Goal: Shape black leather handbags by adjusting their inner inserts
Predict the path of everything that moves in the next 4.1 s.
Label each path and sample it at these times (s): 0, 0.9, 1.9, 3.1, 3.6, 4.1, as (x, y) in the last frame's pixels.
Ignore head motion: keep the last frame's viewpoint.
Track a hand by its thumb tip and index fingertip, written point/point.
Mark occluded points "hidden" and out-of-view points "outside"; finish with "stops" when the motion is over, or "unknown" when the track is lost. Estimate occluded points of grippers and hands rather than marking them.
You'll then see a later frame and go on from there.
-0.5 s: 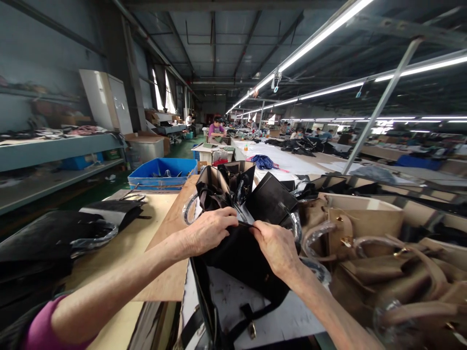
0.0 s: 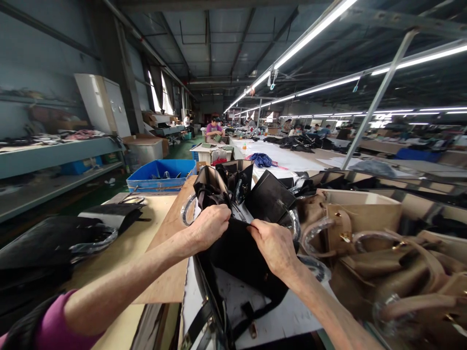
black leather handbag: (235, 277) (232, 276) (234, 273) (258, 279) (253, 282) (244, 276)
left hand: (224, 223)/(222, 227) (226, 225)/(233, 228) (226, 224)/(231, 228) unknown
right hand: (252, 227)/(254, 233) (233, 223)/(234, 229) (285, 241)/(281, 249) (275, 248)/(271, 253) (303, 244)/(297, 242) (282, 252)/(273, 234)

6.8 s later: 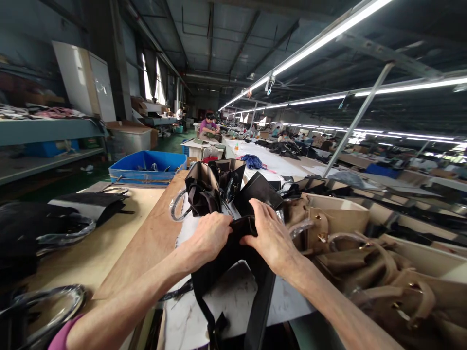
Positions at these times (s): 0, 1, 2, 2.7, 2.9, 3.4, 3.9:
black leather handbag: (233, 272) (248, 278) (243, 281) (241, 280) (240, 279) (238, 277) (236, 278)
left hand: (230, 228)/(228, 233) (244, 226)/(246, 225) (236, 221)/(235, 226) (234, 218)/(235, 222) (234, 218)/(234, 223) (232, 218)/(231, 224) (229, 217)/(230, 223)
right hand: (247, 237)/(248, 208) (276, 243)/(275, 246) (256, 227)/(254, 230) (250, 231)/(253, 228) (244, 234)/(250, 222) (243, 223)/(249, 228) (237, 217)/(242, 224)

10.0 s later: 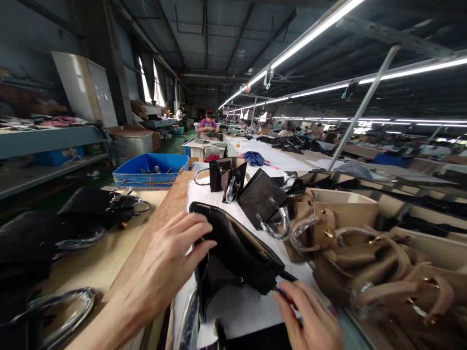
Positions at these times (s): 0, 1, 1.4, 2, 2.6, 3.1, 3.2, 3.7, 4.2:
left hand: (212, 239)/(212, 235) (213, 221)/(229, 212) (228, 222)/(229, 219) (225, 217)/(221, 223) (226, 217)/(222, 223) (225, 217)/(220, 221) (225, 216)/(221, 220) (224, 215)/(222, 218) (224, 215)/(224, 217)
right hand: (277, 301)/(275, 288) (275, 255)/(269, 235) (278, 249)/(273, 231) (276, 240)/(276, 221) (270, 231)/(269, 232) (270, 227)/(268, 228) (270, 228)/(267, 223) (258, 221)/(261, 228) (243, 216)/(244, 224)

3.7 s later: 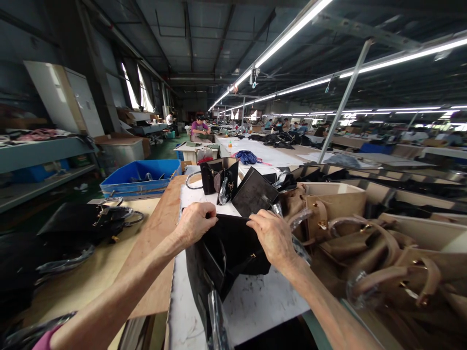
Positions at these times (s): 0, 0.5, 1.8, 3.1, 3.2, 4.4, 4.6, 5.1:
black leather handbag: (223, 258) (220, 256) (226, 255) (224, 278) (229, 285) (242, 268) (236, 266) (230, 264)
left hand: (213, 219)/(212, 222) (213, 218)/(214, 221) (217, 217)/(221, 217) (230, 230)/(234, 229) (240, 236)/(245, 236) (187, 270)/(200, 262) (191, 260)/(203, 254) (194, 255)/(201, 251)
right hand: (249, 221)/(252, 228) (233, 217)/(235, 226) (266, 223)/(267, 231) unknown

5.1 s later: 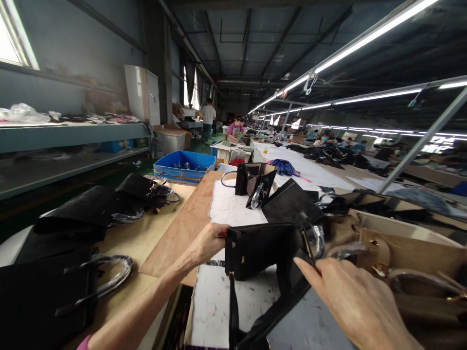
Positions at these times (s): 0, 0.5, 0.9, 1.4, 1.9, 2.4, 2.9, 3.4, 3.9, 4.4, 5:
black leather handbag: (266, 267) (261, 267) (256, 266) (260, 265) (262, 266) (261, 259) (261, 258) (262, 261) (274, 270) (266, 281) (269, 276)
left hand: (233, 246)/(239, 245) (233, 251)/(238, 251) (232, 248)/(237, 247) (243, 237)/(246, 240) (246, 238)/(247, 244) (247, 230)/(248, 237) (246, 228)/(249, 235) (264, 231)/(261, 235) (276, 237)/(279, 239) (257, 241)/(258, 246) (273, 234)/(276, 241)
right hand: (303, 262)/(322, 287) (282, 247)/(272, 235) (269, 239)/(264, 237) (269, 233)/(270, 243) (272, 234)/(276, 244) (274, 229)/(278, 239) (278, 226)/(279, 235) (280, 227)/(278, 234) (311, 259)/(307, 243) (316, 260)/(310, 262) (316, 261)/(310, 263)

